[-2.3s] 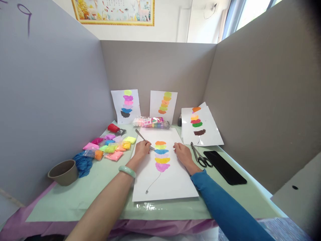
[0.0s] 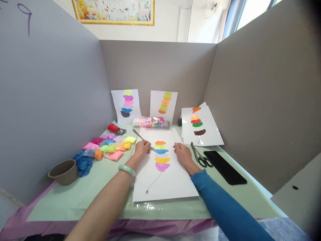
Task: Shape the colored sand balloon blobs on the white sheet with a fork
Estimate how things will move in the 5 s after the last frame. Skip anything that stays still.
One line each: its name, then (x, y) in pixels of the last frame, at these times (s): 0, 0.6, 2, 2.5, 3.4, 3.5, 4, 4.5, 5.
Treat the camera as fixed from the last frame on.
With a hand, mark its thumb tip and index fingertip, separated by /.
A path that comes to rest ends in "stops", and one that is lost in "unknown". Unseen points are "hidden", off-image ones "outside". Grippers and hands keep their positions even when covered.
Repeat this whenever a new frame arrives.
metal fork: (143, 139) (143, 139) (143, 140) (144, 139) (176, 144) (177, 144) (184, 142) (184, 143) (181, 143)
left hand: (149, 144)/(150, 145) (149, 144)/(150, 145) (149, 144)/(151, 145) (150, 144)/(152, 145) (162, 150)/(163, 155) (161, 148)/(162, 154) (149, 148)/(150, 146) (152, 151)/(154, 149) (153, 151)/(154, 150)
right hand: (176, 144)/(174, 149) (176, 144)/(174, 149) (176, 144)/(174, 149) (176, 143)/(174, 149) (171, 145)/(167, 149) (171, 144)/(168, 147) (181, 139)/(177, 143) (181, 140)/(177, 144) (178, 141)/(175, 146)

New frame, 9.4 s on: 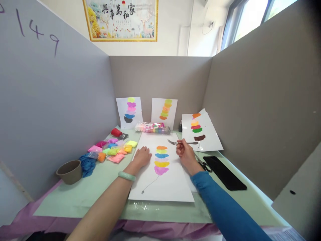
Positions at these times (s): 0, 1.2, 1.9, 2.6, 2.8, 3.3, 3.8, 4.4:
metal fork: (183, 143) (181, 146) (181, 146) (176, 146) stops
right hand: (181, 139)/(178, 142) (176, 143)/(176, 146) (179, 143)/(177, 147) (173, 150)/(173, 154) (172, 152)/(171, 154) (173, 148)/(171, 154) stops

